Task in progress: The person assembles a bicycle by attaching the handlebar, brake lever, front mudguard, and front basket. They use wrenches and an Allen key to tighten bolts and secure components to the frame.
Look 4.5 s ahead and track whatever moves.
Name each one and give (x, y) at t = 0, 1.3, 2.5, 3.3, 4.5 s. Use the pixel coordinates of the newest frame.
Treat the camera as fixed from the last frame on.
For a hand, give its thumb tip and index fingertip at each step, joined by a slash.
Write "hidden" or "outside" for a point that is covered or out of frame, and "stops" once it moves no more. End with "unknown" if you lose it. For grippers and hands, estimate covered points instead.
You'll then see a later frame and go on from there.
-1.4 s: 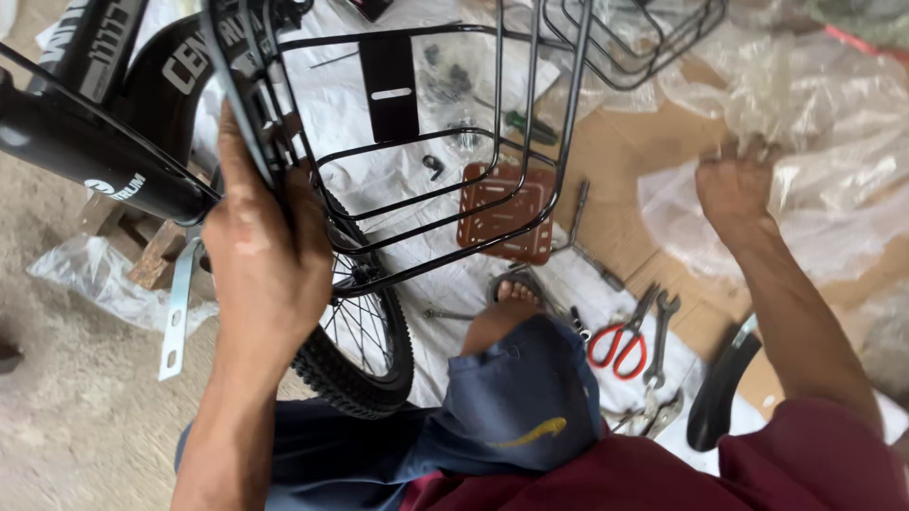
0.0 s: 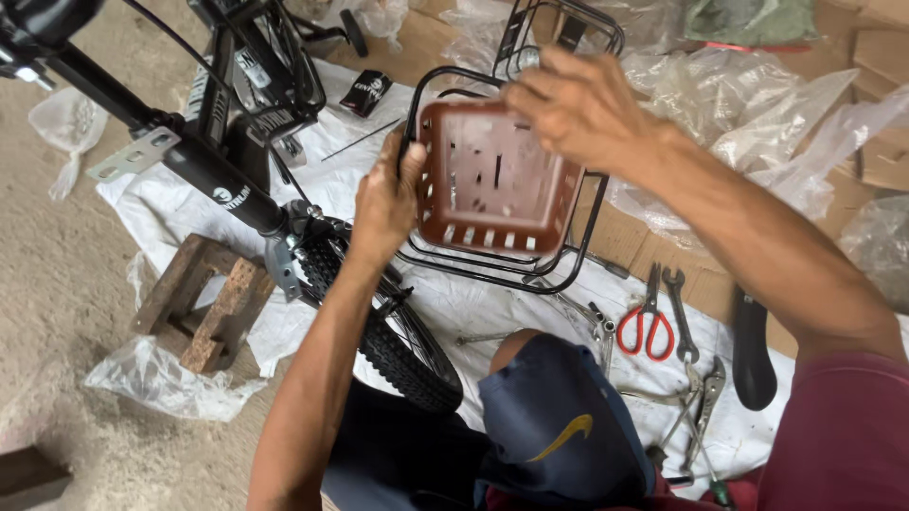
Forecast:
black wire basket frame: (500, 182) (497, 199) outside (44, 150) (63, 119)
brown plastic basket insert: (494, 177) (497, 199) outside (47, 150) (63, 126)
left hand: (432, 120)/(409, 98) (426, 148)/(434, 137) outside (0, 151)/outside (45, 103)/(51, 87)
right hand: (537, 97)/(509, 92) (541, 165)/(522, 138) outside outside (51, 91)/(41, 82)

